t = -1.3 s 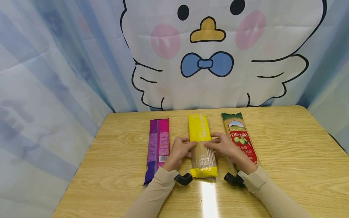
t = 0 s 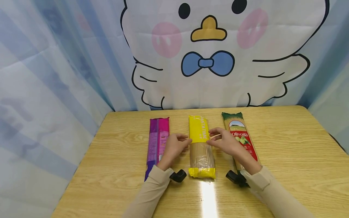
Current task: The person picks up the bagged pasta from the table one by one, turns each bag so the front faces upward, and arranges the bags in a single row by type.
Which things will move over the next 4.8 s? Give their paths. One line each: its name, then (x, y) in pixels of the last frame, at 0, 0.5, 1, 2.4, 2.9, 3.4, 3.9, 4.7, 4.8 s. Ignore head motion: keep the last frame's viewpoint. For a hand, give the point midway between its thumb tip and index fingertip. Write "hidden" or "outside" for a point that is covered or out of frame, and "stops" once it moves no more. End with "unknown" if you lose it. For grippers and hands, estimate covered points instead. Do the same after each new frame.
left hand: (191, 138) (180, 134) (168, 134) (151, 136) (151, 137) stops
right hand: (207, 136) (199, 136) (190, 137) (169, 146) (168, 147) (167, 149) (166, 151) (167, 146) (167, 146)

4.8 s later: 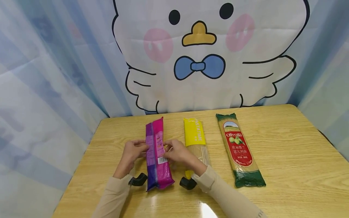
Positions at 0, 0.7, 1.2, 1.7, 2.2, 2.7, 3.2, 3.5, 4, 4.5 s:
pink and purple spaghetti bag: (156, 152) (158, 150) (157, 150) (156, 149) (157, 148) (157, 147) (159, 146) (160, 144) (159, 146) (157, 147)
left hand: (150, 143) (157, 138) (156, 138) (154, 137) (154, 135) (154, 134) (155, 134) (153, 132) (155, 132) (155, 135)
right hand: (163, 150) (162, 149) (159, 150) (159, 148) (163, 144) (162, 145) (163, 144) (164, 142) (163, 143) (161, 145)

